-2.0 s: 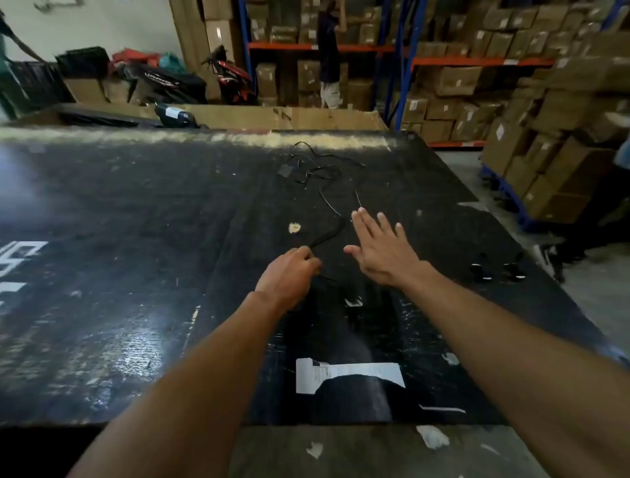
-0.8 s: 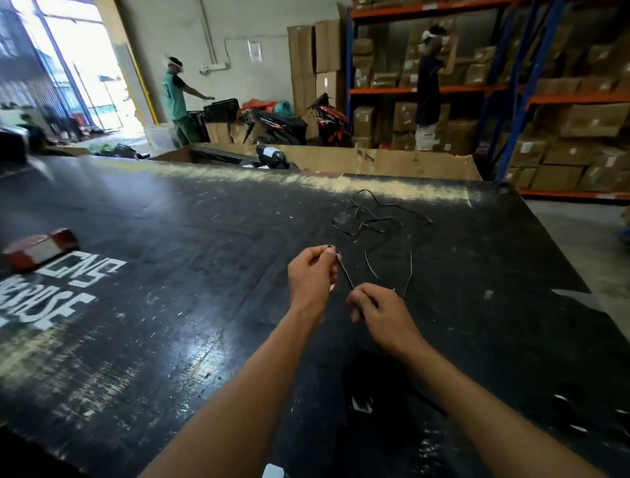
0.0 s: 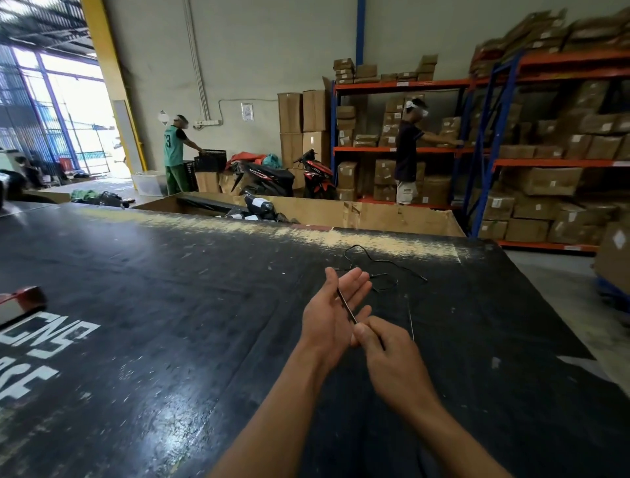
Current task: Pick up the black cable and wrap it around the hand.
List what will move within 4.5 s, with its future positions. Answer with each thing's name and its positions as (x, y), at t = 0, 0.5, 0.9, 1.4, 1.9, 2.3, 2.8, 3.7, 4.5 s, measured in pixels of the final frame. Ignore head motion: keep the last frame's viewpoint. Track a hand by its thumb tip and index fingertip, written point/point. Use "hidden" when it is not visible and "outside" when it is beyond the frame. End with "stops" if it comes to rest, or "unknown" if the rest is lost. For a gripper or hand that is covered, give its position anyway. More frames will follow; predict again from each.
black cable: (362, 291) (362, 295) (359, 300) (346, 318) (339, 323) (368, 330) (323, 303) (347, 356) (327, 298)
left hand: (332, 270)/(362, 273) (331, 264)/(352, 252) (307, 256)/(333, 244) (292, 257)/(321, 243) (293, 268)/(327, 256) (342, 343)/(367, 363) (286, 263)/(304, 263) (338, 294)/(376, 299) (303, 252)/(329, 250)
right hand: (360, 324)/(357, 348) (361, 316)/(360, 343) (382, 317)/(383, 342) (361, 337)/(365, 363) (362, 345)/(356, 355) (386, 299)/(391, 299) (362, 303)/(357, 320) (385, 317)/(376, 319) (364, 322)/(373, 343)

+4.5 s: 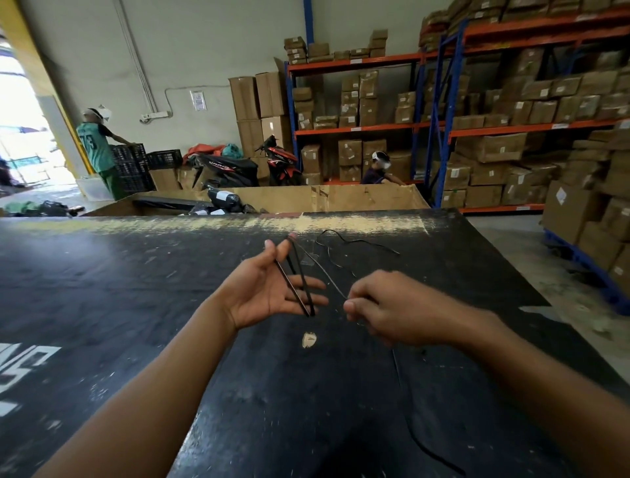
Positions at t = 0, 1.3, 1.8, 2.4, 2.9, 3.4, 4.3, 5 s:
black cable: (303, 284) (319, 328) (300, 272) (326, 308) (313, 320) (292, 245) (329, 304) (314, 288)
left hand: (273, 241)/(300, 236) (317, 281)/(342, 287) (277, 219)/(306, 217) (313, 245)/(353, 245) (308, 272)/(331, 272) (265, 206)/(300, 211) (315, 244)/(352, 245) (302, 243)/(333, 250)
right hand: (343, 302)/(353, 322) (352, 255)/(359, 256) (316, 315)/(311, 333) (348, 301)/(345, 308) (356, 221)/(353, 221) (322, 305)/(321, 324) (344, 260)/(341, 268) (338, 219)/(342, 224)

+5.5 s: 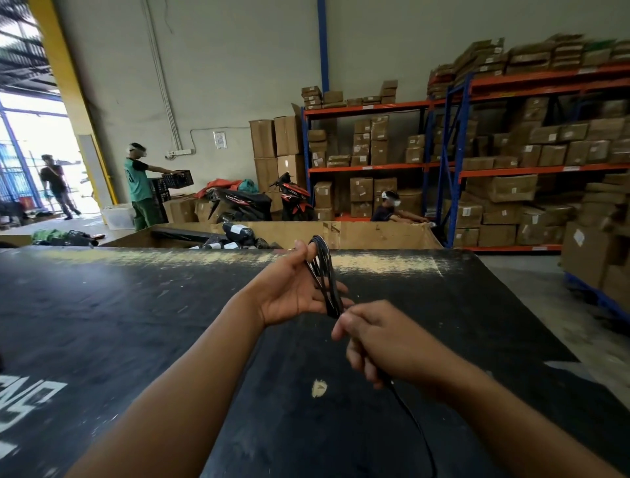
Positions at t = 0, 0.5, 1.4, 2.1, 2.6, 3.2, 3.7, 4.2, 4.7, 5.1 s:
black cable: (327, 280) (351, 301) (330, 334) (308, 269) (315, 320) (313, 361) (314, 354) (305, 305) (321, 290) (331, 320)
left hand: (308, 240)/(338, 258) (335, 251)/(370, 250) (323, 288)/(345, 301) (285, 230)/(317, 236) (308, 269)/(346, 266) (318, 312)/(344, 343) (314, 305)/(339, 314) (290, 267)/(319, 290) (300, 245)/(334, 241) (322, 268)/(362, 267)
right hand: (343, 311)/(335, 336) (344, 346)/(332, 337) (354, 253)/(362, 263) (316, 362)/(318, 396) (337, 350)/(342, 367) (346, 295)/(353, 305) (352, 275)/(350, 282) (330, 320)/(320, 348) (325, 385)/(318, 417) (365, 351)/(367, 362)

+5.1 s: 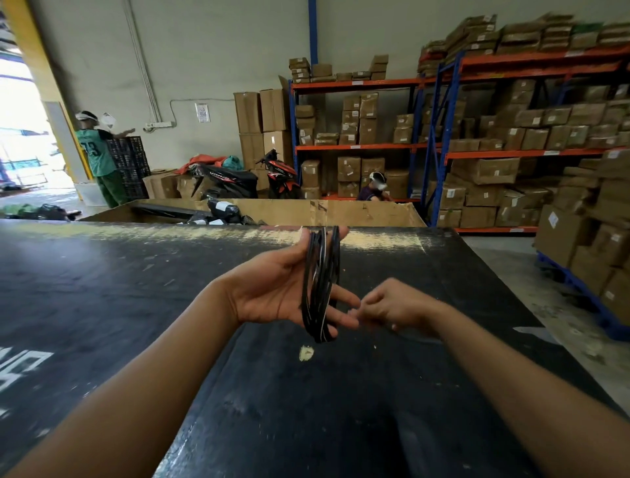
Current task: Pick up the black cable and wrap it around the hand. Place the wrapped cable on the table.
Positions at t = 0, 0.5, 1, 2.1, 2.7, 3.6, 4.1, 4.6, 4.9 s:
black cable: (320, 284) (340, 325) (321, 268) (316, 256) (327, 268) (317, 289) (357, 302) (369, 318) (393, 352)
left hand: (313, 232)/(351, 232) (343, 283)/(354, 326) (301, 235)/(332, 256) (293, 230)/(326, 246) (307, 230)/(329, 248) (288, 258)/(291, 247) (314, 267)/(339, 292) (353, 276)/(357, 282) (375, 296)/(385, 331)
right hand: (352, 314)/(353, 324) (359, 241)/(366, 243) (337, 279)/(333, 283) (321, 278)/(332, 286) (336, 287)/(333, 269) (327, 295)/(332, 310) (374, 285)/(383, 302) (386, 288)/(395, 313) (425, 318)/(424, 351)

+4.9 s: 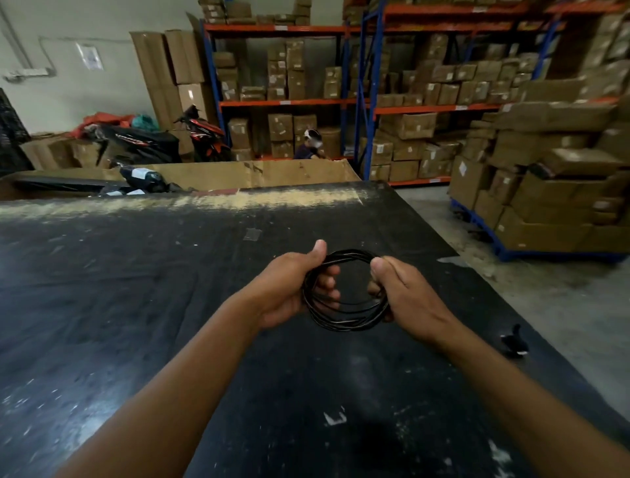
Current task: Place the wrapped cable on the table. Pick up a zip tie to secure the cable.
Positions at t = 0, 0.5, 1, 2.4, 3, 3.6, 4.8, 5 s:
black cable: (346, 290) (386, 339) (375, 326) (425, 325) (433, 324) (424, 323) (413, 310) (418, 309)
black cable tie strap: (470, 343) (470, 343) (470, 343) (470, 343) (470, 343) (470, 343) (440, 299) (434, 298)
left hand: (326, 242)/(338, 273) (367, 292)/(376, 311) (373, 279)/(368, 296) (398, 286)/(403, 281) (411, 293)/(423, 281) (408, 287)/(416, 280) (396, 277)/(400, 270) (404, 276)/(410, 268)
right hand: (372, 256)/(373, 284) (420, 318)/(409, 350) (421, 289)/(427, 265) (436, 295)/(435, 288) (445, 299)/(447, 292) (473, 311)/(465, 310) (431, 309)/(423, 300) (422, 301)/(414, 293)

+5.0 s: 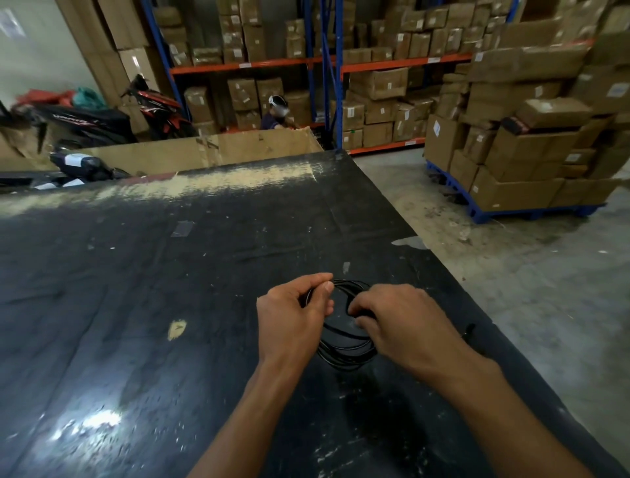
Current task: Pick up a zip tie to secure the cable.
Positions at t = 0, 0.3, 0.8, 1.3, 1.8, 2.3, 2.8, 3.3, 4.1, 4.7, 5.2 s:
black cable: (345, 325) (349, 332) (353, 337) (346, 346) (352, 358) (343, 349) (346, 358) (348, 347) (349, 342) (365, 349) (362, 346)
black cable tie strap: (360, 312) (345, 291) (348, 292) (346, 307) (355, 311) (356, 312) (359, 325) (355, 298) (346, 294) (366, 291) (369, 298)
left hand: (328, 283)/(333, 273) (334, 286)/(338, 276) (334, 290)/(340, 282) (335, 302)/(343, 295) (339, 319)/(352, 305) (342, 315)/(353, 304) (347, 325)/(363, 314) (340, 297)/(350, 293) (332, 295)/(348, 295) (350, 292)/(363, 300) (354, 297)/(366, 301)
right hand: (349, 315)/(341, 303) (354, 313)/(357, 302) (358, 303)/(364, 301) (352, 307)/(352, 304) (355, 292)/(361, 284) (357, 306)/(354, 296) (354, 312)/(350, 312) (365, 285)/(358, 283) (372, 287)/(363, 287) (382, 298)/(376, 296) (370, 290)/(379, 268)

